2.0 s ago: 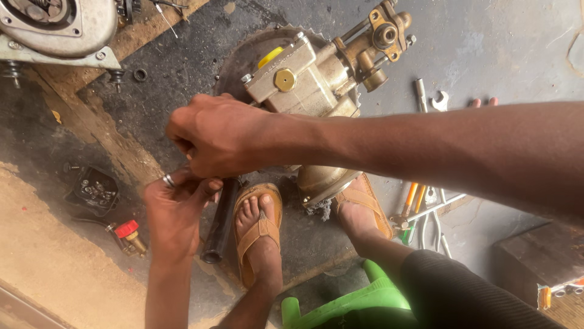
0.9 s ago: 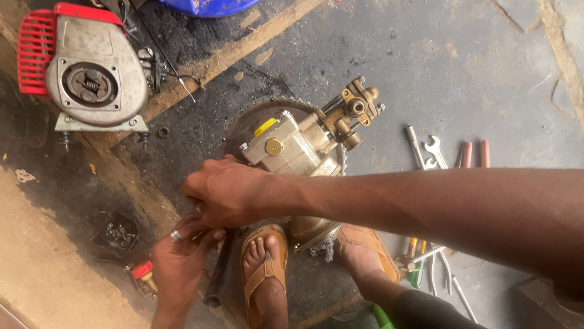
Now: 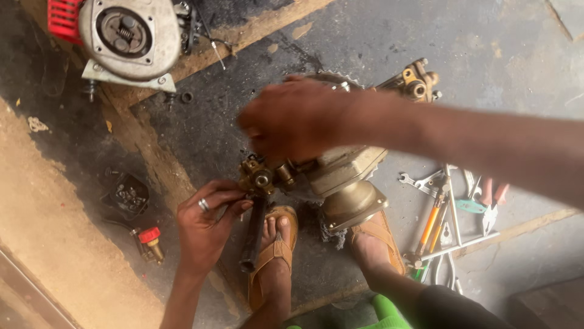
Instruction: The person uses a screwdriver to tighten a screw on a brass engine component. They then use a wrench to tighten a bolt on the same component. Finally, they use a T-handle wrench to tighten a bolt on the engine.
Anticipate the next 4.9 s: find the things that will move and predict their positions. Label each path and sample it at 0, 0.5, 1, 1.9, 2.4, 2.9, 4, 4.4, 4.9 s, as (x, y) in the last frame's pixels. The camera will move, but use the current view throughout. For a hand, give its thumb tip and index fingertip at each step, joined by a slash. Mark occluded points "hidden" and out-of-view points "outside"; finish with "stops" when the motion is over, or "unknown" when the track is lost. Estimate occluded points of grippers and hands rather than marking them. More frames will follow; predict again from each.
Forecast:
brass and metal pump assembly with black hose: (342, 160) (338, 154) (336, 155) (325, 160) (320, 161) (324, 164) (357, 144) stops
left hand: (243, 203)/(245, 192) (227, 198)/(238, 190) (242, 198)/(245, 193) unknown
right hand: (258, 141)/(264, 146) (276, 140)/(274, 122) (274, 139)/(277, 131) (279, 140)/(277, 136) (273, 150)/(274, 146) (273, 147)/(281, 142) (299, 132)/(298, 132) (298, 131)/(293, 135) (301, 130)/(300, 135)

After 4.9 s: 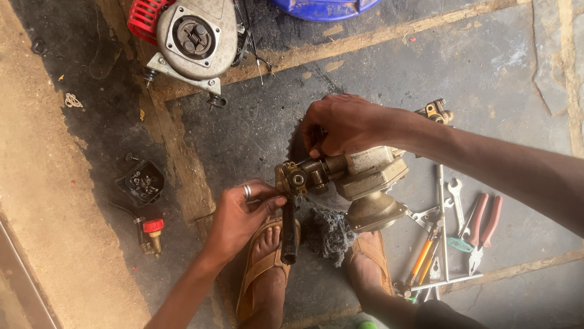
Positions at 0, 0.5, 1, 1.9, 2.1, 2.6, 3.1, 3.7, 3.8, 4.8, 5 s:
brass and metal pump assembly with black hose: (367, 168) (368, 165) (368, 163) (366, 163) (368, 161) (369, 159) (374, 149) (385, 150) (383, 150) (376, 167) (377, 169)
long thin bolt: (203, 218) (203, 218) (203, 218) (203, 218) (203, 218) (203, 218) (203, 218) (213, 212) (226, 192) (265, 176) (263, 177)
left hand: (283, 203)/(285, 197) (280, 200)/(283, 195) (282, 202)/(284, 192) (283, 202)/(283, 193) (283, 205)/(283, 191) (284, 202)/(284, 191) (196, 190)/(199, 184) (210, 214)/(210, 210) (220, 202)/(222, 197) (253, 186)/(254, 180) (252, 186)/(253, 180)
right hand: (319, 150)/(316, 154) (318, 146)/(317, 151) (316, 147)/(321, 150) (314, 146)/(320, 149) (314, 146)/(320, 146) (317, 146)/(320, 148) (321, 137)/(322, 137) (333, 143)/(331, 139) (331, 144)/(329, 141) (314, 184)/(293, 155) (311, 184)/(293, 156)

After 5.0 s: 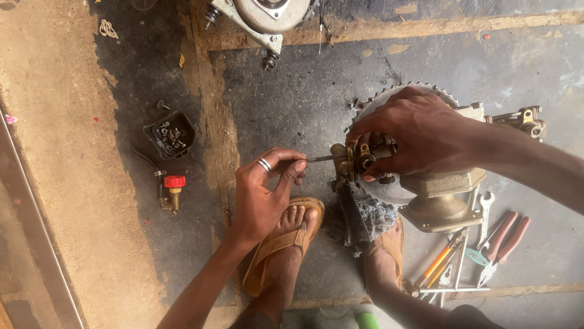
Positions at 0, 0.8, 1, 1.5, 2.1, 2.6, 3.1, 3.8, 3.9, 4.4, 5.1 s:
long thin bolt: (318, 159) (317, 160) (319, 161) (317, 152) (315, 150) (320, 159) (324, 164) (329, 162) (328, 161) stops
left hand: (304, 165)/(305, 160) (303, 165)/(305, 159) (304, 169)/(305, 163) (300, 159)/(302, 154) (302, 150)/(303, 144) (319, 163)/(318, 161) (327, 164)/(319, 172) (336, 168)/(338, 153) (344, 166)/(336, 158) (345, 163)/(334, 163) (309, 164)/(320, 159)
right hand: (363, 177)/(347, 144) (357, 174)/(347, 148) (356, 178)/(348, 150) (357, 176)/(348, 147) (356, 179)/(345, 145) (356, 180)/(344, 149) (355, 181)/(346, 153) (354, 154)/(345, 151) stops

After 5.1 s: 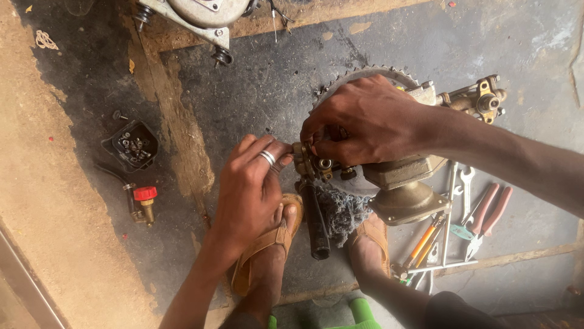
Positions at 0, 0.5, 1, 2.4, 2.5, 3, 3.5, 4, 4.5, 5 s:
brass and metal pump assembly with black hose: (401, 166) (400, 166) (398, 167) (402, 171) (401, 171) (403, 170) (402, 176) (404, 181) (404, 177) (404, 169)
left hand: (273, 157)/(285, 151) (295, 155)/(298, 147) (295, 154)/(297, 151) (297, 156)/(295, 152) (294, 157)/(295, 152) (278, 174)/(281, 138) (289, 181)/(284, 130) (276, 176)/(286, 126) (297, 166)/(288, 110) (283, 169)/(286, 160)
right hand: (317, 141)/(308, 139) (315, 142)/(307, 139) (318, 140)/(309, 140) (323, 178)/(311, 145) (323, 180)/(311, 145) (326, 175)/(310, 144) (324, 171)/(307, 149) (328, 182)/(307, 147) (327, 177)/(310, 142) (332, 185)/(311, 140)

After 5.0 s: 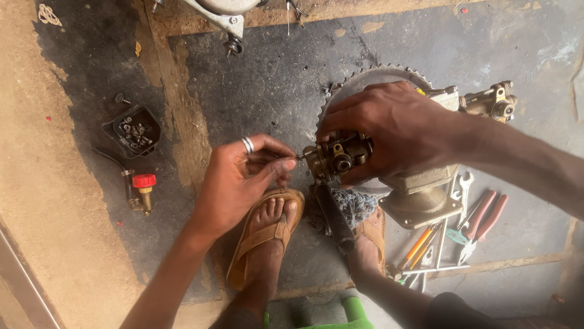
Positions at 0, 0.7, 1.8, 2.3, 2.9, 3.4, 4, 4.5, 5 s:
brass and metal pump assembly with black hose: (415, 174) (415, 162) (414, 170) (413, 173) (413, 170) (416, 163) (413, 163) (413, 159) (422, 158)
long thin bolt: (300, 157) (306, 154) (313, 151) (314, 153) (310, 154) (314, 155) (310, 155) (312, 151) (320, 148)
left hand: (292, 168)/(296, 159) (298, 160)/(298, 158) (309, 158)/(313, 152) (306, 155)/(310, 152) (301, 153)/(297, 155) (311, 158)/(303, 157) (306, 159)/(296, 158) (310, 156)/(304, 155) (314, 157)/(313, 155)
right hand: (341, 187)/(321, 140) (323, 121)/(323, 133) (333, 133)/(336, 140) (349, 120)/(357, 121) (353, 130)/(355, 130) (367, 132)/(370, 128) (359, 137)/(357, 133) (349, 121)/(354, 122) (365, 132)/(364, 132)

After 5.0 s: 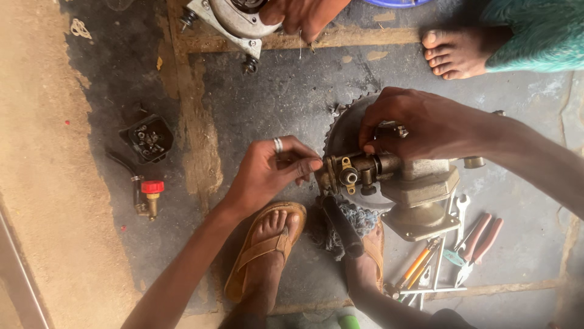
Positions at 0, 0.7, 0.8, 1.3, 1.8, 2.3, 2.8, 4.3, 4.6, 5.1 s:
right hand: (366, 147)/(365, 148) (374, 139)/(364, 145) (373, 140)/(366, 146) (373, 137)/(362, 142) (372, 138)/(360, 141) (369, 138)/(362, 141) (365, 141)/(361, 142) (370, 140)/(361, 145) stops

